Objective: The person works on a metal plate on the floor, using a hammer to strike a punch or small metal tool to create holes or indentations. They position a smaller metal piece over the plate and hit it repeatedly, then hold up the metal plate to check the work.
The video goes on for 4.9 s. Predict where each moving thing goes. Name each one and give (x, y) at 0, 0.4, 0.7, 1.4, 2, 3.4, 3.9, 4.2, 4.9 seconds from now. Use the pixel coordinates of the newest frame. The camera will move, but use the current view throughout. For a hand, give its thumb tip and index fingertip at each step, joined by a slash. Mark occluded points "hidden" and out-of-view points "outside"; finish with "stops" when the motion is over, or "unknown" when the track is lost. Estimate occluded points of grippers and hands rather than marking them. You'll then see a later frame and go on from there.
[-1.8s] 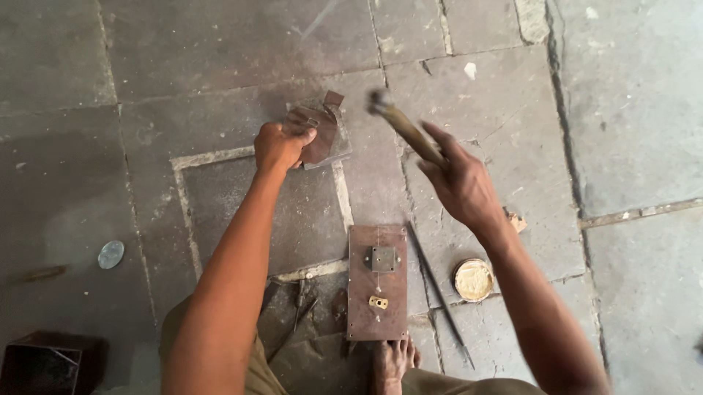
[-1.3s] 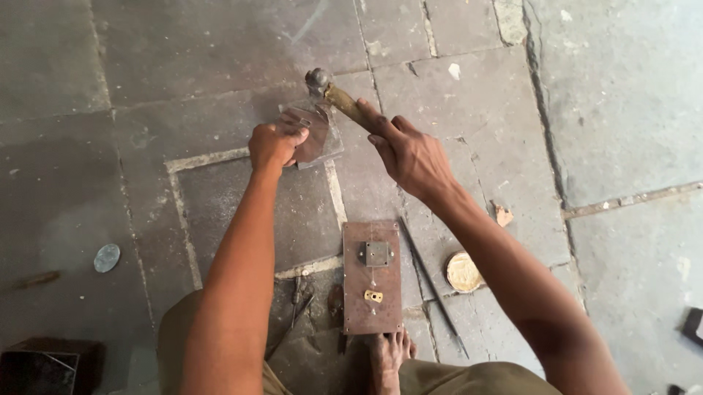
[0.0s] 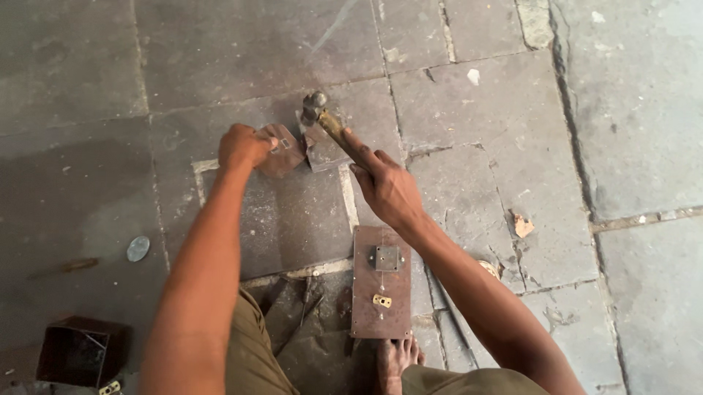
ball-peen hammer with wooden handle: (339, 135) (342, 152) (461, 157) (436, 235) stops
octagonal rusty metal plate with tab and slots: (278, 151) (289, 154) (297, 178) (367, 215) (389, 277) (393, 303) (395, 296) (393, 294) (402, 300)
rectangular lock plate with brass fitting: (381, 283) (381, 283) (381, 283) (381, 283) (381, 283) (391, 277) (393, 274) (386, 279) (393, 280)
left hand: (276, 142)/(258, 146) (285, 144)/(269, 147) (285, 171)/(287, 176) (351, 219)/(352, 226) (377, 279)/(378, 283) (380, 295)/(362, 302) (381, 287)/(366, 296) (377, 284)/(369, 302) (387, 305)/(367, 295)
right hand: (354, 169)/(349, 132) (358, 175)/(350, 144) (468, 185)/(470, 158) (417, 217)/(418, 200) (412, 271)/(415, 265) (422, 296)/(425, 295) (419, 287)/(416, 296) (419, 287)/(417, 287) (417, 278)/(417, 293)

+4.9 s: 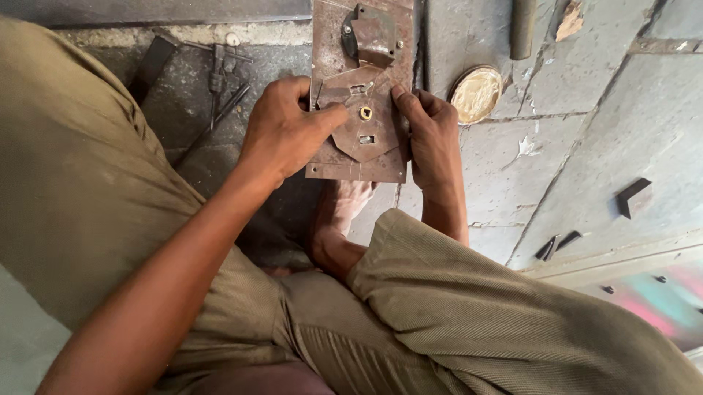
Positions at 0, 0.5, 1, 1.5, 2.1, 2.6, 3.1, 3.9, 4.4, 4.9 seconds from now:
octagonal rusty metal plate with tab and slots: (366, 113) (366, 114) (362, 120) (359, 118) (356, 118) (356, 118) (348, 128) (359, 127) stops
rectangular lock plate with brass fitting: (360, 79) (367, 82) (366, 85) (364, 84) (360, 85) (357, 83) (358, 83) (382, 93) stops
left hand: (344, 119)/(305, 90) (342, 117)/(331, 113) (341, 110)/(330, 117) (338, 107)/(327, 116) (339, 104)/(323, 116) (339, 102)/(323, 112) (335, 116)/(299, 111) unknown
right hand: (401, 87)/(392, 108) (401, 89)/(396, 115) (406, 108)/(402, 126) (401, 110)/(400, 126) (400, 116)/(399, 128) (403, 118)/(399, 130) (392, 124)/(391, 122) (390, 103)/(409, 67) (391, 101)/(411, 66) (397, 94)/(415, 60)

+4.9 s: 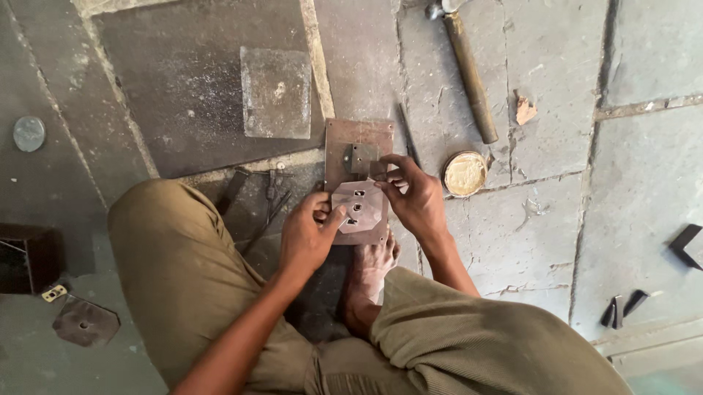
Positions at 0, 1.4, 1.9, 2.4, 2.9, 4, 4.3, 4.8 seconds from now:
ball-peen hammer with wooden handle: (467, 68) (567, 34) (483, 53) (474, 96) (645, 234) (390, 151) (425, 116) (389, 102)
octagonal rusty metal plate with tab and slots: (357, 206) (295, 108) stops
short dark steel chisel: (232, 190) (238, 163) (275, 81) (283, 82) (294, 92) (252, 73) (239, 90) (247, 92)
left hand: (343, 209)/(327, 195) (248, 167)/(234, 161) (295, 92)/(288, 79) (295, 91)/(287, 85) (298, 96)/(295, 85) (274, 84)/(271, 76) (262, 97)/(258, 87) (269, 98)/(256, 82)
right hand: (378, 182)/(384, 158) (510, 77)/(532, 63) (463, 104)/(480, 94) (443, 159)/(458, 136) (422, 157)/(427, 151) (386, 205)/(405, 198) (405, 182)/(424, 178) (378, 162)/(393, 158)

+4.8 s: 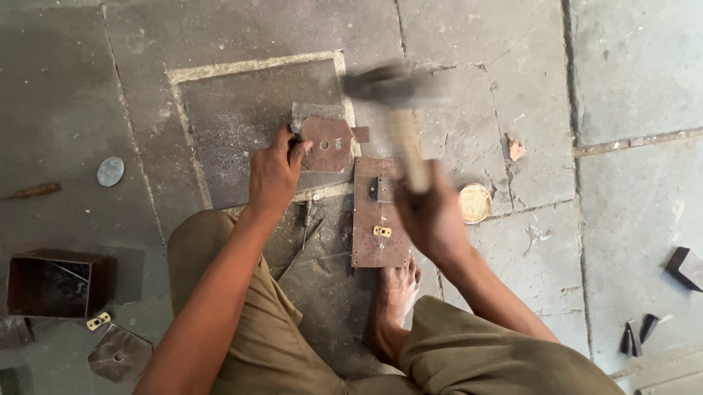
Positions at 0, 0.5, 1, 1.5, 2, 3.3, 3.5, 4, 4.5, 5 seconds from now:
ball-peen hammer with wooden handle: (404, 137) (405, 150) (451, 134) (548, 127) (353, 156) (628, 148) (594, 89) (543, 89) (650, 191) (540, 95)
short dark steel chisel: (297, 132) (292, 132) (297, 130) (293, 130) (301, 129) (312, 126) (314, 125) stops
left hand: (307, 140)/(297, 130) (301, 138)/(290, 132) (308, 141)/(296, 130) (306, 140)/(294, 133) (310, 140)/(296, 124) (305, 138)/(310, 118) stops
right hand: (397, 184)/(410, 180) (406, 198)/(424, 194) (415, 177)/(436, 169) (456, 172)/(482, 163) (391, 191)/(400, 176) (535, 150)/(549, 148) (493, 150)/(512, 144) (466, 159)/(492, 151) (518, 164)/(525, 168) (471, 167)/(489, 163)

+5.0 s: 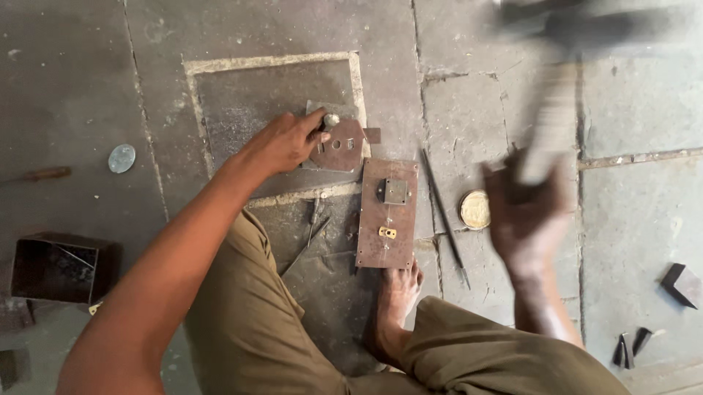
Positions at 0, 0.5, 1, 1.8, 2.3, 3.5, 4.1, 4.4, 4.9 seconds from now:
ball-peen hammer with wooden handle: (555, 104) (424, 134) (400, 153) (518, 102) (607, 138) (469, 91) (377, 115) (385, 120) (389, 136)
octagonal rusty metal plate with tab and slots: (336, 144) (336, 144) (336, 144) (336, 144) (336, 144) (336, 144) (336, 144) (336, 144) (317, 156)
short dark steel chisel: (328, 123) (322, 121) (296, 119) (294, 127) (297, 128) (301, 115) (314, 120) (314, 122) (248, 142)
left hand: (323, 137)/(318, 116) (322, 137)/(314, 121) (311, 131)/(301, 124) (306, 134)/(298, 132) (310, 136)/(301, 134) (313, 129)/(302, 124) (315, 135)/(308, 126) (314, 137)/(309, 132) (258, 145)/(248, 145)
right hand: (482, 171)/(500, 169) (428, 190)/(447, 185) (398, 201)/(417, 192) (458, 170)/(488, 164) (481, 173)/(505, 178) (438, 161)/(464, 154) (408, 145)/(404, 98) (404, 158)/(403, 109) (378, 171)/(388, 160)

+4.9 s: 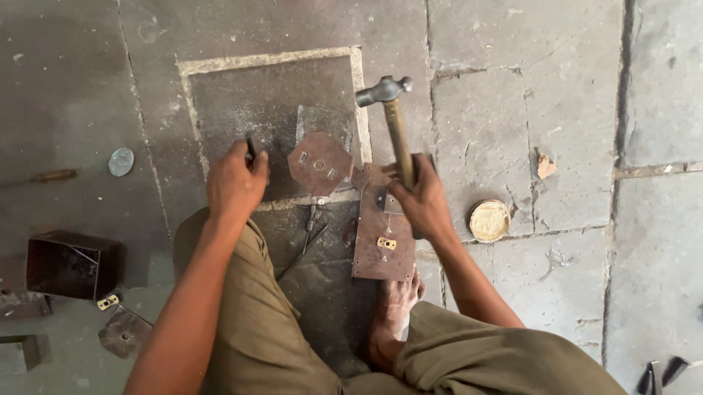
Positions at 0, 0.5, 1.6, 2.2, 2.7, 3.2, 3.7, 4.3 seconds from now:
ball-peen hammer with wooden handle: (399, 143) (402, 139) (432, 148) (396, 97) (444, 121) (529, 111) (597, 193) (456, 150)
octagonal rusty metal plate with tab and slots: (320, 165) (332, 173) (365, 188) (342, 147) (334, 146) stops
short dark steel chisel: (252, 150) hidden (253, 174) (261, 146) (301, 130) (298, 131) (314, 136) (297, 137)
left hand: (265, 151)/(256, 150) (315, 167)/(306, 152) (341, 184)/(336, 174) (272, 158)/(261, 155) (315, 137)/(312, 125) (313, 141)/(310, 136) (328, 147)/(318, 133) (310, 140)/(314, 132)
right hand: (387, 179)/(398, 167) (385, 185)/(394, 164) (419, 195)/(432, 174) (393, 140)/(403, 117) (428, 161)/(451, 148) (475, 168)/(508, 153) (435, 183)/(445, 171) (442, 198)/(462, 198)

